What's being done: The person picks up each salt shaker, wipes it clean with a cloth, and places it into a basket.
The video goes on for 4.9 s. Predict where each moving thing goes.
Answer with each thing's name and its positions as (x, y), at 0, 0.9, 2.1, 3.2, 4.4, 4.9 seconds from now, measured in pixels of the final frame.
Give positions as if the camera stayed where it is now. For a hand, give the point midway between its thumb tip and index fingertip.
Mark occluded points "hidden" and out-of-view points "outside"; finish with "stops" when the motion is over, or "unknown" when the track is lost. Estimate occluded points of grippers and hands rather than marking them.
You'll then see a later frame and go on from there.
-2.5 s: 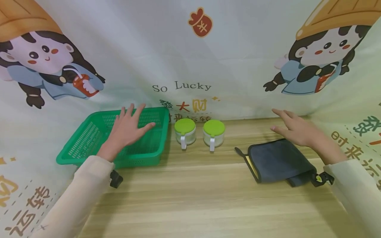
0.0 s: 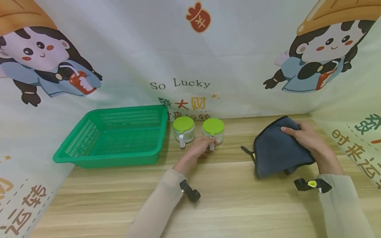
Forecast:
salt shaker with green lid: (213, 131) (210, 133) (208, 118) (206, 117) (208, 121) (208, 120)
dark gray cloth: (280, 149) (269, 148) (222, 158) (227, 153) (229, 153) (228, 156)
left hand: (210, 139) (203, 139) (197, 131) stops
right hand: (270, 128) (259, 119) (212, 128) (220, 127) stops

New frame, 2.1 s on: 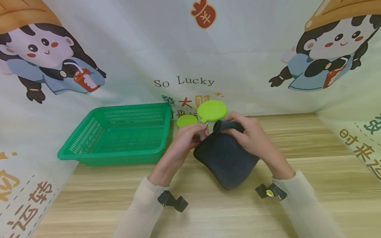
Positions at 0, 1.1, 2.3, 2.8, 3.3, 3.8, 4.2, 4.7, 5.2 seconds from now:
dark gray cloth: (227, 157) (233, 151) (234, 151) (232, 154) (228, 158) (234, 152) (229, 158) (230, 157) (233, 153)
right hand: (216, 127) (224, 125) (226, 125) (223, 126) (217, 129) (225, 124) (218, 129) (219, 128) (224, 125)

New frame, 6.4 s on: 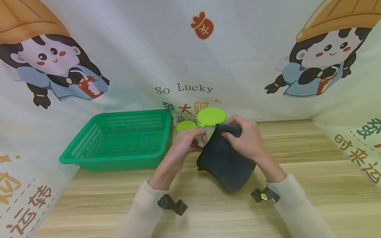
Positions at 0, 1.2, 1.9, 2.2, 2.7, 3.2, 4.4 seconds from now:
dark gray cloth: (226, 160) (229, 150) (229, 142) (226, 139) (229, 140) (221, 138) (224, 136)
right hand: (218, 130) (226, 122) (222, 120) (217, 124) (223, 117) (217, 124) (220, 121)

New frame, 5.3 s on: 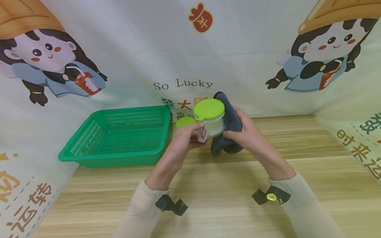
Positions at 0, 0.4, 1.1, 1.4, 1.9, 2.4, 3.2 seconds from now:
salt shaker with green lid: (210, 118) (209, 118) (215, 121) (209, 119) (205, 119) (212, 121) (201, 117)
dark gray cloth: (229, 128) (227, 129) (233, 129) (225, 130) (223, 131) (229, 130) (219, 130)

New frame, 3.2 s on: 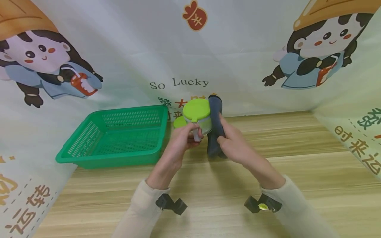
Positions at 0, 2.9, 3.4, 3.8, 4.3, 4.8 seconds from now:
salt shaker with green lid: (198, 116) (223, 135) (223, 135) (217, 124) (191, 115) (123, 115)
dark gray cloth: (215, 129) (227, 159) (223, 157) (219, 154) (231, 134) (247, 120)
left hand: (195, 129) (191, 136) (190, 136) (188, 133) (169, 126) (117, 118)
right hand: (211, 123) (224, 123) unknown

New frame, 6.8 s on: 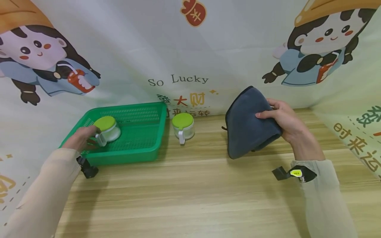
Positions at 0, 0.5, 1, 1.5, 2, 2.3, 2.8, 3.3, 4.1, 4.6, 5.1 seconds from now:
dark gray cloth: (250, 123) (249, 123) (250, 122) (250, 122) (250, 123) (250, 123) (249, 124) (248, 124) (235, 130) (228, 137) (216, 143)
left hand: (99, 130) (111, 109) (158, 120) (176, 142) (180, 138) (183, 136) (186, 134) (181, 133) (188, 127) (195, 129) (196, 128)
right hand: (246, 107) (246, 107) (246, 107) (247, 107) (246, 107) (246, 108) (245, 109) (244, 109) (230, 116) (218, 123) (207, 127)

